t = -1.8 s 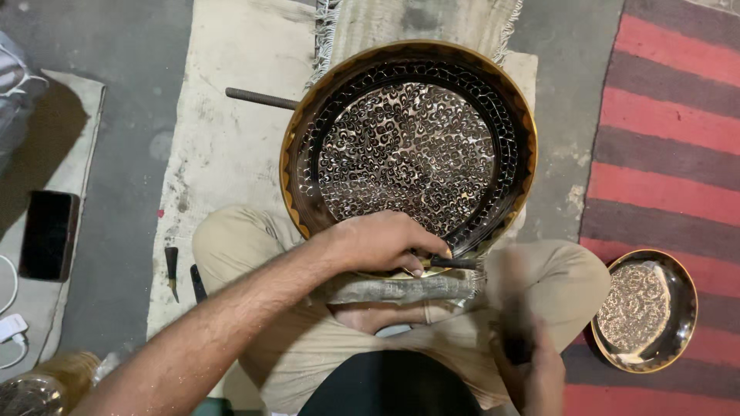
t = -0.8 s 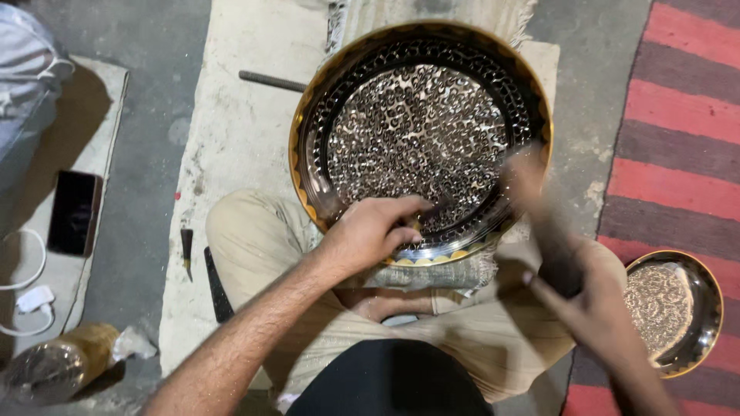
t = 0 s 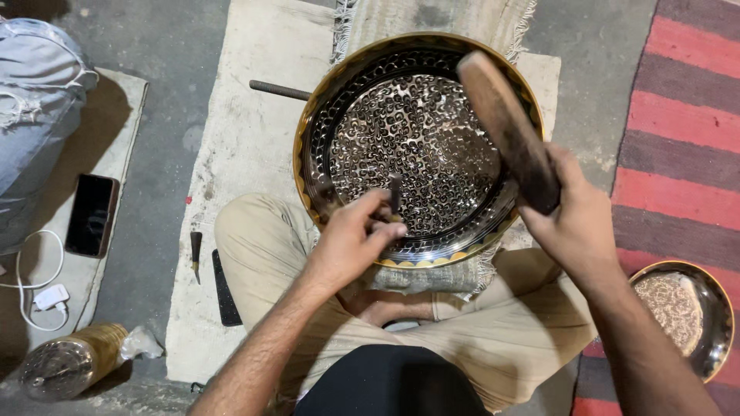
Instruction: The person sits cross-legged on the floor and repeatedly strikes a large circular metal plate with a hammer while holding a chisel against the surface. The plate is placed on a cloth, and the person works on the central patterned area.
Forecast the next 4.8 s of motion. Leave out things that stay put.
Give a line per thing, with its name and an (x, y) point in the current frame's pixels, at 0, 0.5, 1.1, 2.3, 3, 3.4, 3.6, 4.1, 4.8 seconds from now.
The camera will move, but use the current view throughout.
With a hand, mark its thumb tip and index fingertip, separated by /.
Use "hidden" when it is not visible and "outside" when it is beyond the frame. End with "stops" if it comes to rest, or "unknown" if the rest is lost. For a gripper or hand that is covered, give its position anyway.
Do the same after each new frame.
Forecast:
wooden mallet stick: (510, 133) (539, 210) (564, 241) (552, 299) (543, 212) (557, 288) (512, 309) (511, 299) (545, 220)
dark metal chisel: (394, 196) (436, 214) (446, 229) (453, 242) (420, 220) (444, 245) (449, 255) (446, 244) (414, 216)
left hand: (403, 228)/(393, 201) (437, 241)/(442, 204) (444, 248)/(462, 216) (438, 258)/(463, 237) (424, 241)/(432, 207) (427, 262)/(454, 241) (425, 267)/(455, 251) (425, 260)/(451, 238) (414, 240)/(418, 209)
right hand: (520, 196)/(546, 142) (548, 264)/(574, 214) (548, 296)/(575, 264) (503, 324)/(538, 303) (553, 278)/(562, 223) (519, 325)/(558, 288) (503, 340)/(545, 309) (487, 334)/(525, 305) (529, 291)/(551, 245)

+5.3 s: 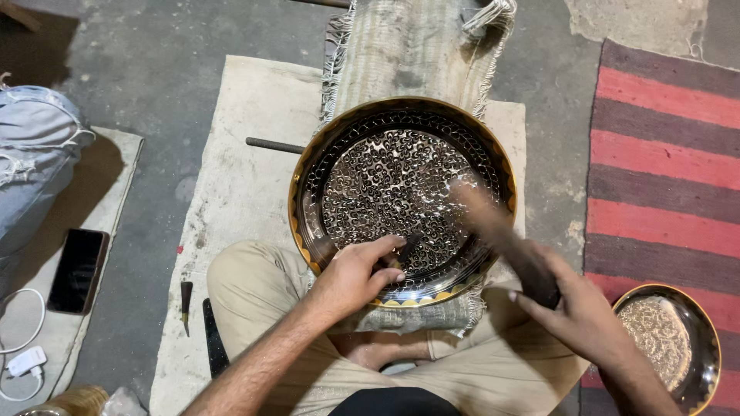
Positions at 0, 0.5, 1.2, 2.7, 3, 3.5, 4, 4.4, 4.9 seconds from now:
wooden mallet stick: (506, 244) (497, 329) (526, 325) (568, 187) (519, 300) (550, 329) (513, 347) (525, 363) (500, 358)
dark metal chisel: (401, 250) (432, 285) (428, 275) (400, 236) (430, 270) (447, 281) (448, 288) (447, 296) (441, 296)
left hand: (404, 275)/(404, 242) (410, 300)/(434, 278) (409, 294)/(429, 270) (409, 268)/(402, 233) (428, 292)/(442, 266) (429, 298)/(450, 276) (426, 303)/(449, 285) (422, 307)/(445, 291) (417, 305)/(440, 292)
right hand: (515, 301)/(525, 247) (493, 366)/(520, 321) (481, 358)/(512, 323) (518, 246)/(556, 213) (494, 350)/(520, 307) (505, 364)/(535, 328) (494, 379)/(526, 344) (484, 381)/(522, 350) (479, 381)/(515, 349)

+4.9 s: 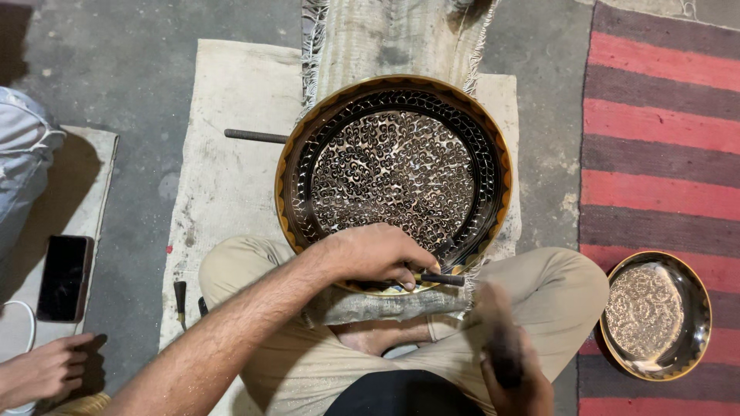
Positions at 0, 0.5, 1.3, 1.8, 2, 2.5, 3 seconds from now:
wooden mallet stick: (499, 334) (487, 323) (505, 327) (479, 324) (473, 318) (496, 301) (461, 228)
dark metal chisel: (439, 278) (436, 277) (432, 275) (426, 281) (421, 276) (405, 233) (364, 237)
left hand: (415, 290)/(438, 274) (412, 287)/(433, 273) (407, 288)/(431, 272) (403, 288)/(425, 275) (398, 286)/(421, 272) (404, 253)/(411, 230) (387, 251)/(362, 227)
right hand: (480, 358)/(514, 324) (481, 356)/(513, 319) (475, 352)/(510, 313) (471, 348)/(503, 308) (464, 347)/(496, 305) (478, 340)/(512, 295) (506, 268)/(491, 206)

